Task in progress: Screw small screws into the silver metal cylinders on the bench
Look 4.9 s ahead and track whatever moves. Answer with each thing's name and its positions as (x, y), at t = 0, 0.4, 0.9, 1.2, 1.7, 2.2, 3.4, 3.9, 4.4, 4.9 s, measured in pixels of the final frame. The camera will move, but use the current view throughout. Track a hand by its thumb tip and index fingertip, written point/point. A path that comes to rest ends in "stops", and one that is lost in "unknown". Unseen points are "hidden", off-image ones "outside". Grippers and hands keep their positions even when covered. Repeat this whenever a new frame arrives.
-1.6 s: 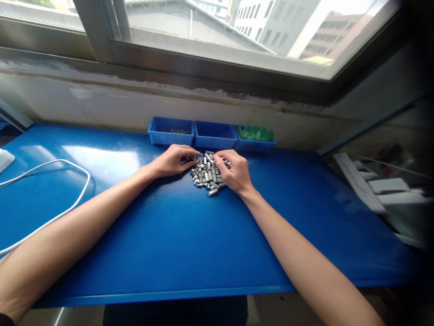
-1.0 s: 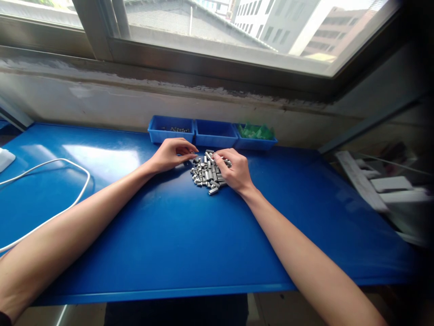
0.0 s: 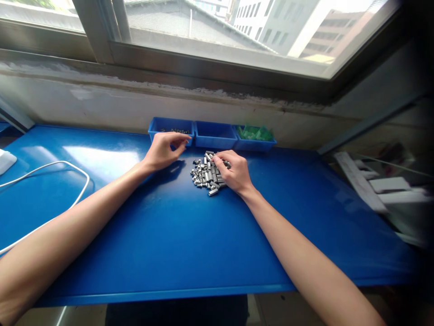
small screw: hidden hidden (193, 159) (193, 159) (177, 122) hidden hidden hidden hidden hidden
small screw: hidden hidden hidden hidden hidden (195, 167) (185, 132) hidden hidden hidden
left hand: (187, 144)/(192, 140) (194, 165)/(202, 163) (194, 159)/(195, 160) (195, 158)/(193, 157) (179, 123)/(178, 121) (196, 168)/(199, 165) (186, 137)/(184, 129) (193, 150)/(197, 142) (196, 164)/(204, 161) (196, 163)/(201, 163)

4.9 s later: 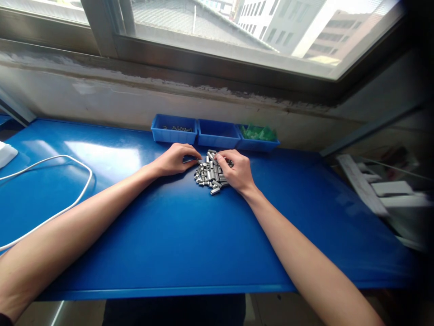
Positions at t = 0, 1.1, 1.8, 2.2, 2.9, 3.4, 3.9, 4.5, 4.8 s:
small screw: hidden hidden hidden (200, 164) (197, 157) (179, 121) hidden hidden hidden
left hand: (198, 161)/(203, 161) (188, 133)/(184, 125) (201, 165)/(207, 163) (198, 165)/(206, 164) (201, 157)/(201, 155) (185, 125)/(181, 119) (198, 162)/(209, 163) (197, 158)/(200, 159) (199, 155)/(197, 155)

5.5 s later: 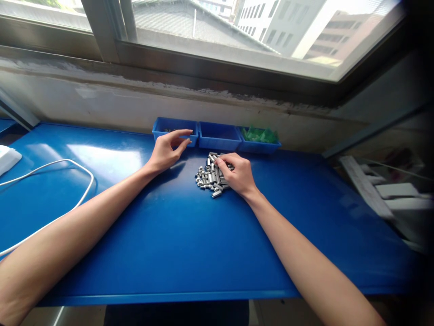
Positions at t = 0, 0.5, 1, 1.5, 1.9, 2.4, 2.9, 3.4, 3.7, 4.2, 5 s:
pile of silver metal cylinders: (214, 177) (214, 177) (214, 177) (214, 177) (214, 177) (214, 177) (214, 177) (214, 177) (214, 177) (219, 172) (209, 169)
bunch of small screws: (201, 178) (201, 178) (201, 178) (201, 178) (201, 178) (201, 178) (201, 178) (201, 178) (201, 178) (204, 174) (190, 164)
small screw: hidden hidden hidden (197, 152) hidden hidden hidden (196, 153) (184, 127) hidden hidden
left hand: (191, 141)/(192, 131) (200, 167)/(209, 169) (200, 168)/(207, 167) (197, 153)/(197, 151) (190, 145)/(192, 144) (193, 156)/(203, 149) (195, 157)/(202, 155) (196, 151)/(200, 150) (187, 128)/(185, 124) (218, 188)/(219, 162) (199, 175)/(200, 158)
right hand: (218, 159)/(215, 165) (218, 159)/(215, 163) (218, 160)/(215, 164) (218, 159)/(215, 164) (218, 160)/(215, 165) (218, 159)/(215, 164) (218, 159)/(215, 164) (218, 159)/(214, 164) (219, 159)/(215, 163) (226, 156)/(221, 155) (207, 159)/(206, 156)

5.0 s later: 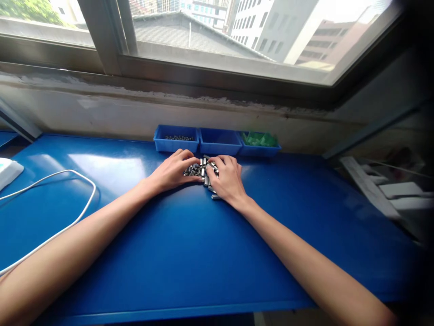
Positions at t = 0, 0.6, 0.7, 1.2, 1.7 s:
left hand: (202, 181)/(201, 164) (192, 178)/(189, 169) (191, 177)/(189, 168) (188, 172)/(187, 170) (200, 167)/(194, 164)
right hand: (209, 165)/(207, 162) (199, 189)/(194, 178) (199, 186)/(195, 176) (204, 173)/(200, 170) (209, 167)/(203, 168)

